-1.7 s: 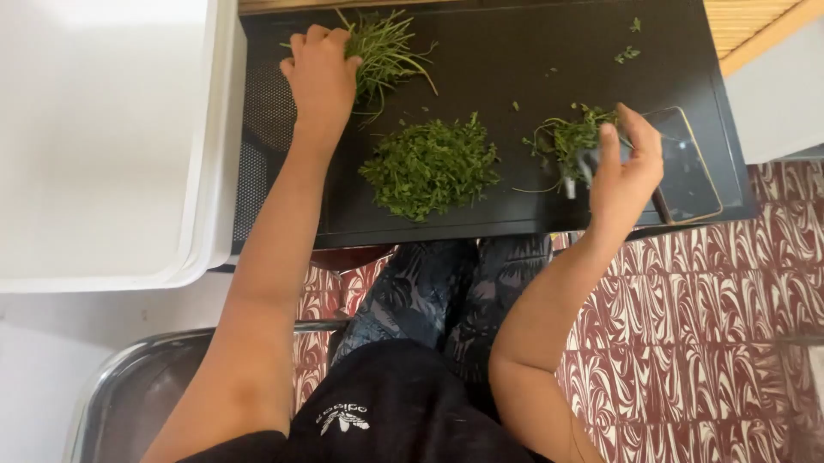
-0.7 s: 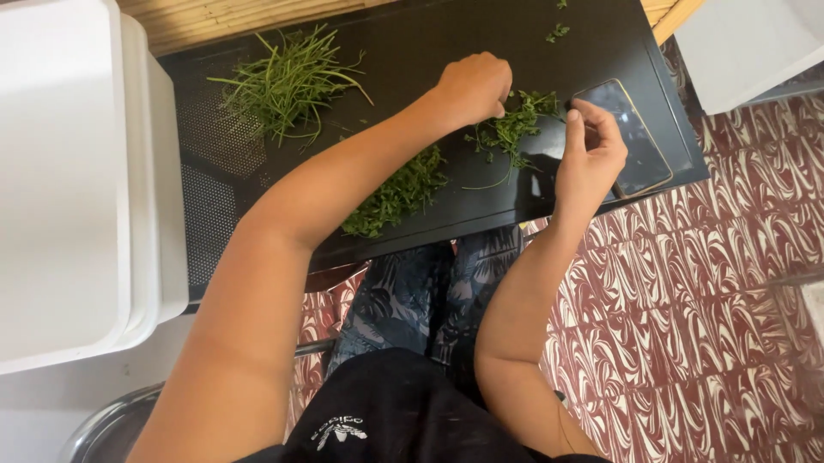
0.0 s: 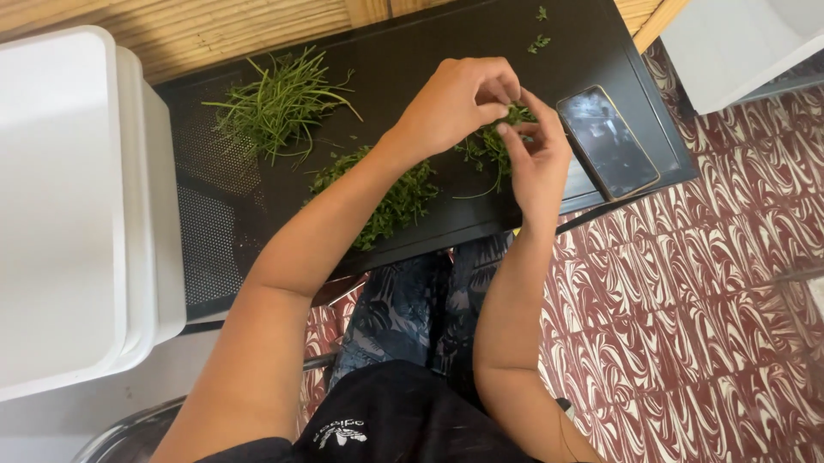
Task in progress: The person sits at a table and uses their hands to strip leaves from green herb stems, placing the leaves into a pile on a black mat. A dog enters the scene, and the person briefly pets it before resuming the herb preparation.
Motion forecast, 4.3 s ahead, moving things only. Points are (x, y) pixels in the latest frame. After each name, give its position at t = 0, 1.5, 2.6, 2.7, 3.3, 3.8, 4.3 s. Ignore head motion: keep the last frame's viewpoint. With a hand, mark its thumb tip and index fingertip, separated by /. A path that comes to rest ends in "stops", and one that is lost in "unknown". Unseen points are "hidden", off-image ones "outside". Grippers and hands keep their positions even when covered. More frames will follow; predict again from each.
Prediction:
green herb sprig: (512, 111) (474, 92) (377, 53) (371, 62) (378, 86) (525, 147) (525, 143)
left hand: (506, 110)/(514, 102) (481, 93)/(455, 66) (378, 35)/(336, 34) (372, 45)/(366, 55) (389, 75)/(370, 58) (514, 156)/(511, 162) (512, 158)/(505, 171)
right hand: (501, 126)/(521, 91) (486, 116)/(478, 118) (400, 144)/(389, 143) (398, 143)/(386, 139) (478, 133)/(469, 124) (548, 141)/(546, 127) (545, 142)/(538, 126)

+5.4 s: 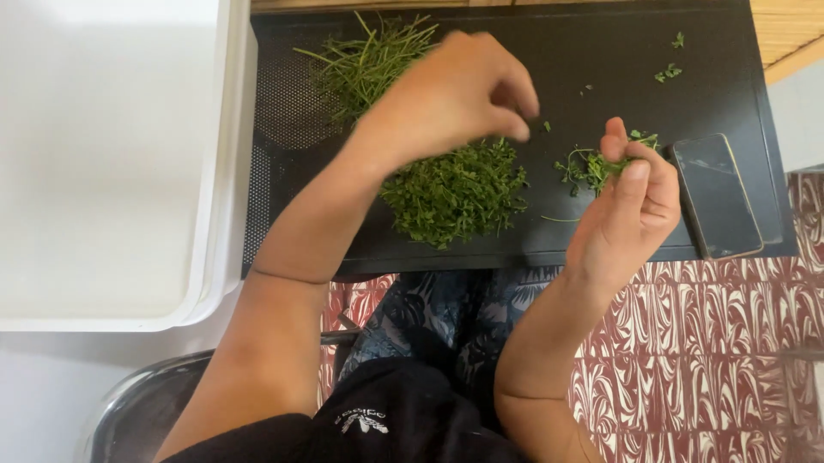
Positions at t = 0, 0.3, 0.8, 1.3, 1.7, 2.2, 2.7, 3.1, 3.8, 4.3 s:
green herb sprig: (627, 180) (609, 176) (550, 117) (487, 54) (568, 117) (570, 100) hidden hidden hidden hidden
left hand: (525, 123)/(535, 104) (594, 190)/(602, 186) (514, 65)/(518, 70) (508, 42)/(466, 41) (591, 130)/(610, 59) (591, 88)/(589, 52) (420, 28)/(403, 26) (550, 142)/(529, 135) (567, 134)/(563, 133) (608, 133)/(594, 140)
right hand: (641, 167)/(628, 151) (646, 166)/(638, 146) (659, 173)/(655, 149) (503, 173)/(499, 163) (582, 164)/(556, 153) (560, 160)/(560, 171) (504, 169)/(504, 166) (686, 182)/(685, 171) (682, 179)/(677, 170) (641, 175)/(639, 163)

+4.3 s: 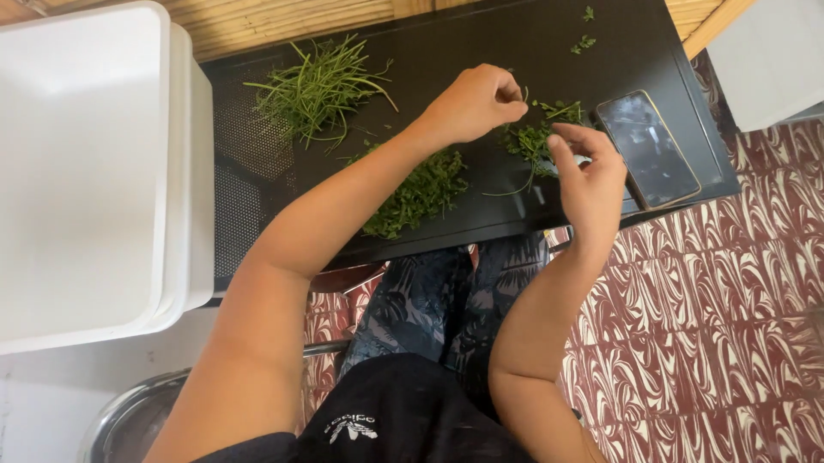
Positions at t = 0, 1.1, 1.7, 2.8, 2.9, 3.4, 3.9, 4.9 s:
green herb sprig: (525, 108) (437, 125) (431, 121) (431, 116) (438, 124) hidden hidden hidden
left hand: (522, 108)/(513, 117) (440, 82)/(432, 83) (433, 93)/(423, 95) (442, 76)/(438, 82) (453, 86)/(447, 91) unknown
right hand: (554, 139)/(553, 129) (444, 151)/(438, 157) (427, 143)/(420, 141) (435, 135)/(435, 127) (438, 132)/(437, 133) (419, 161)/(414, 141) (557, 172)/(568, 162) (507, 158)/(498, 156)

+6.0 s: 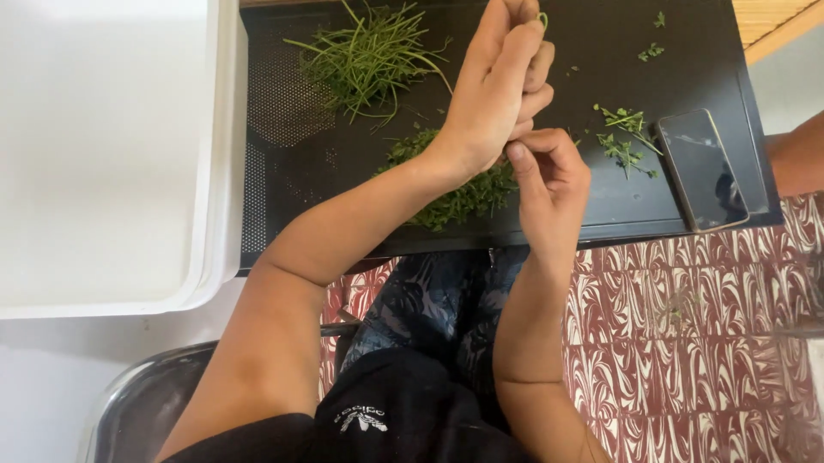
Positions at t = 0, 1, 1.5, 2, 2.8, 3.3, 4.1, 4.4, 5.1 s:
green herb sprig: hidden (621, 150) (621, 150) (595, 139) (588, 102) hidden hidden hidden hidden
green herb sprig: hidden (539, 199) (539, 199) (539, 199) (539, 199) (539, 199) (566, 178) (605, 167) (598, 149)
left hand: (539, 31)/(530, 46) (411, 30)/outside (512, 72)/(508, 63) (586, 144)/(579, 147) (599, 93)/(602, 103) unknown
right hand: (516, 146)/(513, 154) (636, 167)/(642, 153) (646, 162)/(646, 160) (607, 141)/(610, 142) (593, 123)/(570, 135) (603, 168)/(618, 154) (584, 186)/(587, 189) (610, 175)/(613, 176) (592, 157)/(619, 136)

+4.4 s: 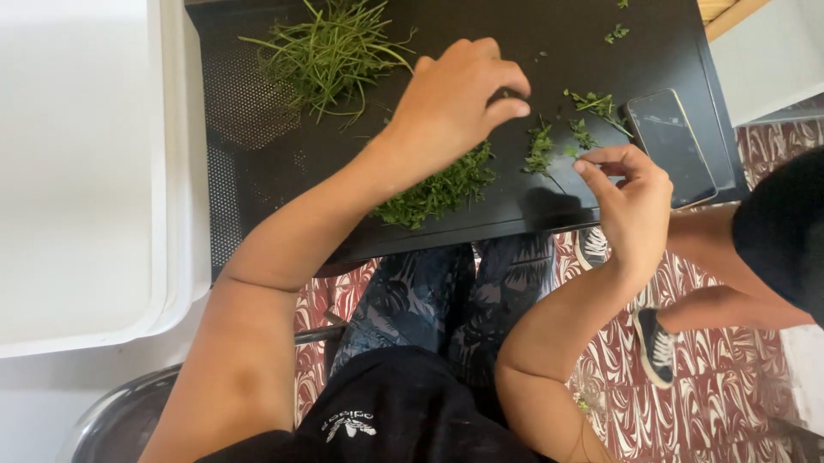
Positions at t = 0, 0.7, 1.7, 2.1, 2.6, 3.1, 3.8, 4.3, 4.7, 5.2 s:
green herb sprig: (575, 156) (567, 140) (497, 120) (496, 133) (486, 92) hidden hidden hidden hidden hidden
left hand: (528, 107)/(522, 100) (556, 147)/(553, 156) (475, 124)/(477, 131) (479, 135)/(476, 147) (462, 89)/(463, 101) (510, 105)/(517, 114) (486, 10)/(478, 2) (341, 24)/(334, 15) (461, 74)/(463, 64) (499, 115)/(498, 110)
right hand: (581, 162)/(585, 163) (562, 147)/(587, 124) (491, 137)/(542, 86) (486, 143)/(544, 89) (510, 127)/(534, 108) (485, 132)/(519, 83) (450, 143)/(475, 108) (602, 155)/(623, 126) (558, 178)/(567, 148) (554, 163)/(576, 125)

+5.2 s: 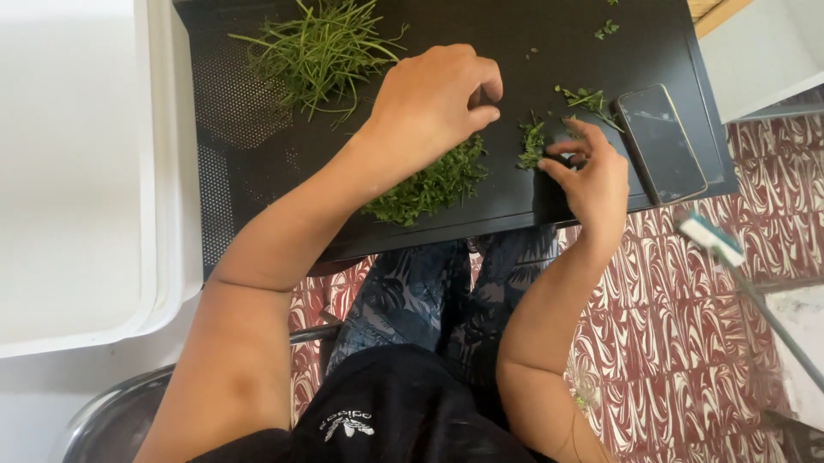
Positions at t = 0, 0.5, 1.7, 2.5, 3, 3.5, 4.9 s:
green herb sprig: (532, 144) (533, 138) (540, 121) (482, 127) (490, 129) (520, 132) hidden
left hand: (490, 114)/(489, 108) (491, 112)/(487, 103) (508, 116)/(526, 99) (440, 158)/(439, 123) (486, 141)/(466, 149) (436, 139)/(422, 129) (392, 20)/(374, 9)
right hand: (545, 160)/(567, 123) (539, 157)/(551, 122) (552, 119)/(580, 96) (485, 129)/(523, 83) (488, 134)/(519, 93) (524, 122)/(574, 84) (541, 139)/(557, 111)

